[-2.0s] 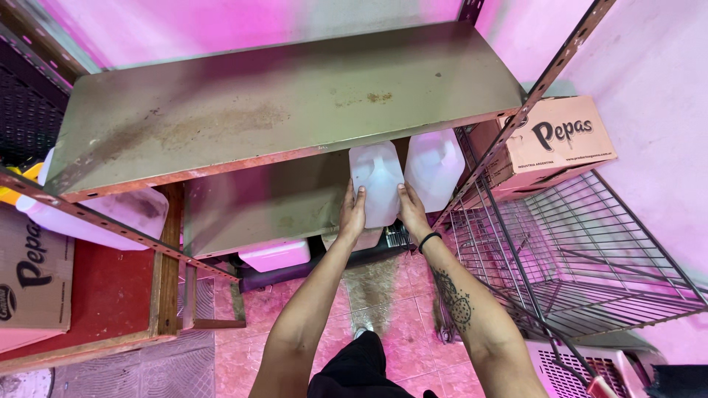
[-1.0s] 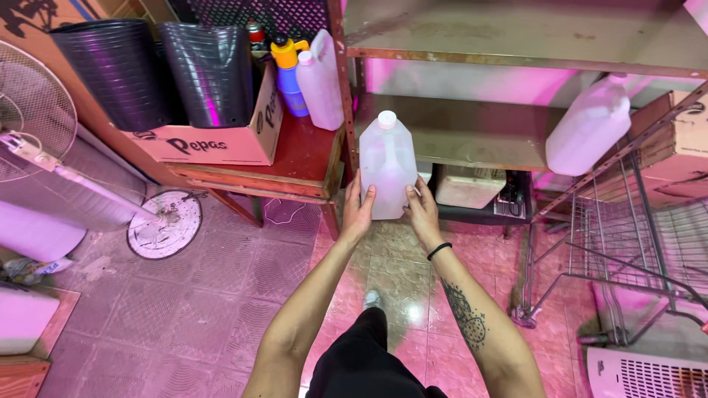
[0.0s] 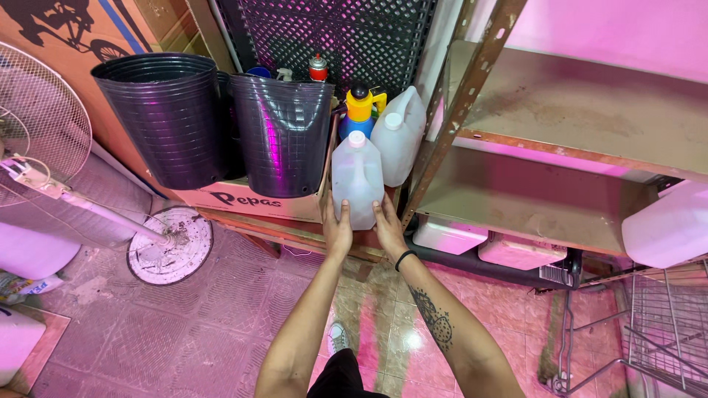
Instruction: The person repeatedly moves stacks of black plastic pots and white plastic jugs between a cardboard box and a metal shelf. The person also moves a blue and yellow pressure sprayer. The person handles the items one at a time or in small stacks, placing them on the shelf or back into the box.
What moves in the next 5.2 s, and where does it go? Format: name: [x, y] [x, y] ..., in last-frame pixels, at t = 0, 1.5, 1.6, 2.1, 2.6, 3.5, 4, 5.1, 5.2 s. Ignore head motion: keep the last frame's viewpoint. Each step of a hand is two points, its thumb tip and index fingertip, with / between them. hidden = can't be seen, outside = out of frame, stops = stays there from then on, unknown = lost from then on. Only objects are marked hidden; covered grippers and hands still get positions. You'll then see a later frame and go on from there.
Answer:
white plastic jug: [357, 182] [336, 166] stops
white plastic jug: [669, 227] [669, 227] [669, 227] [669, 227] [669, 227] [659, 218] [625, 274] [415, 282] [403, 272]
left hand: [346, 200]/[329, 188] [458, 304]/[446, 287] [487, 316]/[473, 295] [613, 339]/[589, 314] [645, 261]/[619, 241] [644, 220]/[617, 205] [597, 280]/[572, 255] [395, 299]/[376, 275] [383, 287]/[366, 263]
right hand: [372, 195]/[382, 188] [555, 331]/[546, 312] [590, 357]/[577, 335] outside/[696, 381] [706, 293]/[697, 288] [690, 230]/[680, 225] [662, 302]/[653, 285] [432, 308]/[441, 281] [420, 295]/[429, 271]

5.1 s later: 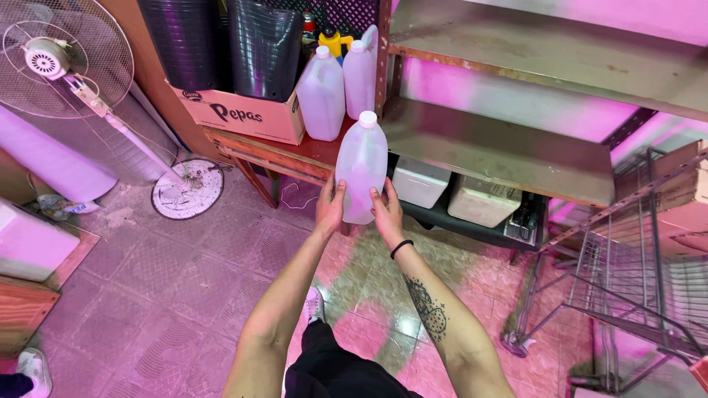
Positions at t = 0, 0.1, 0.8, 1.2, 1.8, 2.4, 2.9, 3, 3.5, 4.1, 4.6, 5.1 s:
white plastic jug: [362, 169] [354, 162] [355, 125] [357, 119] [351, 124] stops
left hand: [344, 180]/[335, 169] [336, 172]/[329, 160] [335, 133]/[335, 126] [337, 130]/[337, 122] [326, 134]/[325, 125] [320, 200]/[317, 178] [333, 279]/[336, 249] [331, 291]/[335, 259] [333, 373]/[336, 328] outside/[371, 389] outside outside
right hand: [371, 187]/[386, 177] [364, 179]/[378, 170] [357, 141]/[377, 138] [359, 138]/[378, 136] [361, 146]/[382, 141] [404, 207]/[410, 190] [477, 311]/[478, 286] [487, 334]/[489, 306] outside outside outside outside

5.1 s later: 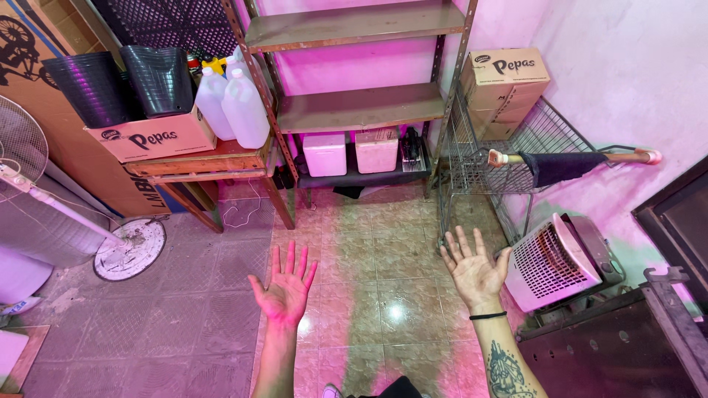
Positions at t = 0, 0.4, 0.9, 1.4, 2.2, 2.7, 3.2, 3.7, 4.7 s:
white plastic jug: [246, 109] [246, 109] [246, 109] [246, 109] [246, 109] [246, 109] [245, 115] [256, 128] [306, 105]
left hand: [244, 274]/[274, 246] [317, 269]/[292, 243] [297, 264]/[283, 246] [260, 224]/[250, 214] [228, 163]/[223, 159] [229, 123]/[224, 123] [224, 120]/[223, 121] [249, 144]/[237, 135] [301, 114]/[291, 108]
right hand: [514, 245]/[478, 228] [441, 263]/[446, 234] [419, 237]/[416, 217] [357, 199]/[357, 186] [285, 146]/[291, 139] [265, 123]/[271, 119] [251, 132]/[263, 125] [269, 142]/[278, 132] [314, 109]/[322, 107]

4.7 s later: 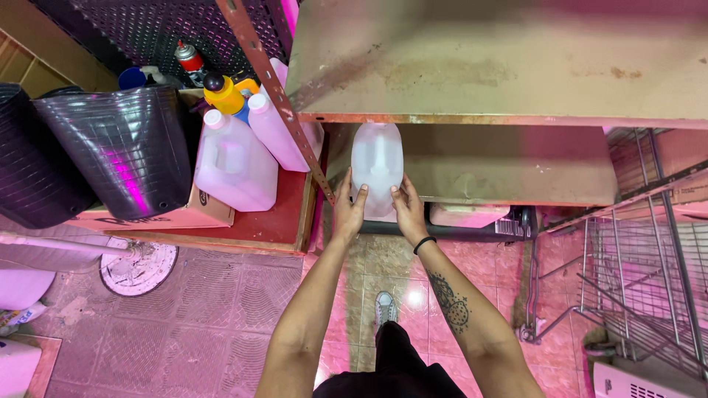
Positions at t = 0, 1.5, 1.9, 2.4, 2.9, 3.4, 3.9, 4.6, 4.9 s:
white plastic jug: [236, 164] [236, 164] [236, 164] [228, 166] [248, 221] [344, 269] [439, 219] [454, 157] [447, 157]
white plastic jug: [376, 168] [379, 152] stops
left hand: [366, 186]/[350, 166] [222, 253]/[209, 236] [223, 202]/[211, 191] [224, 202]/[212, 191] [241, 241]/[237, 235] [326, 287]/[317, 263] [413, 233]/[405, 213] [430, 167]/[419, 154] [429, 181]/[418, 169]
right hand: [390, 184]/[402, 170] [281, 243]/[297, 222] [255, 198]/[273, 179] [236, 187]/[259, 167] [269, 233]/[286, 211] [373, 290]/[382, 266] [460, 242]/[467, 225] [468, 173]/[473, 164] [467, 187]/[477, 177]

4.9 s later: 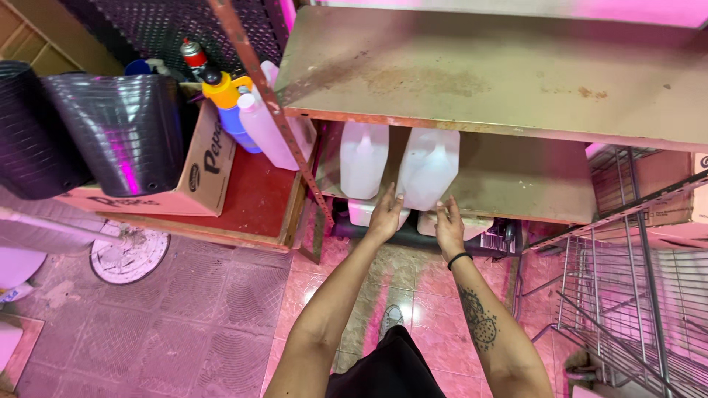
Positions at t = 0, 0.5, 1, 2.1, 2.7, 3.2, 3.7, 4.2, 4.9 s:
white plastic jug with label: [274, 124] [274, 124] [274, 124] [258, 122] [218, 186] [269, 271] [394, 294] [486, 237] [486, 170]
left hand: [402, 194]/[393, 181] [301, 265]/[303, 248] [222, 257]/[221, 237] [248, 142]/[243, 131] [217, 213]/[203, 190] [267, 295]/[249, 263] [375, 307]/[365, 273] [461, 254]/[446, 226] [464, 184]/[449, 164]
right hand: [438, 203]/[450, 194] [356, 261]/[365, 243] [265, 265]/[280, 238] [256, 146]/[290, 134] [236, 214]/[261, 186] [292, 300]/[315, 268] [405, 320]/[430, 299] [492, 266]/[513, 247] [490, 188]/[506, 174]

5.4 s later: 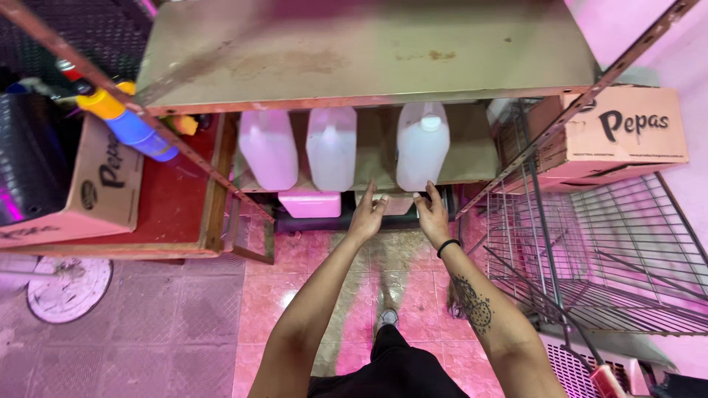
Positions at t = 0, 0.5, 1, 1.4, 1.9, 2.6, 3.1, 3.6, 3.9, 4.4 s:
blue and yellow pressure sprayer: [127, 122] [127, 122] [127, 122] [127, 122] [127, 122] [137, 121] [136, 148] [167, 239] [242, 260] [425, 245]
left hand: [388, 196]/[374, 179] [264, 256]/[259, 234] [168, 271]/[162, 253] [155, 231]/[151, 218] [168, 163]/[154, 156] [169, 151]/[154, 147] [172, 179]/[149, 165] [193, 253]/[170, 234] [251, 269]/[230, 246] [404, 256]/[394, 228]
right hand: [414, 194]/[429, 180] [316, 251]/[321, 229] [218, 265]/[224, 243] [185, 216]/[197, 201] [177, 148]/[194, 143] [167, 128]/[185, 126] [168, 152]/[190, 148] [205, 239]/[223, 219] [274, 255]/[290, 235] [436, 255]/[446, 238]

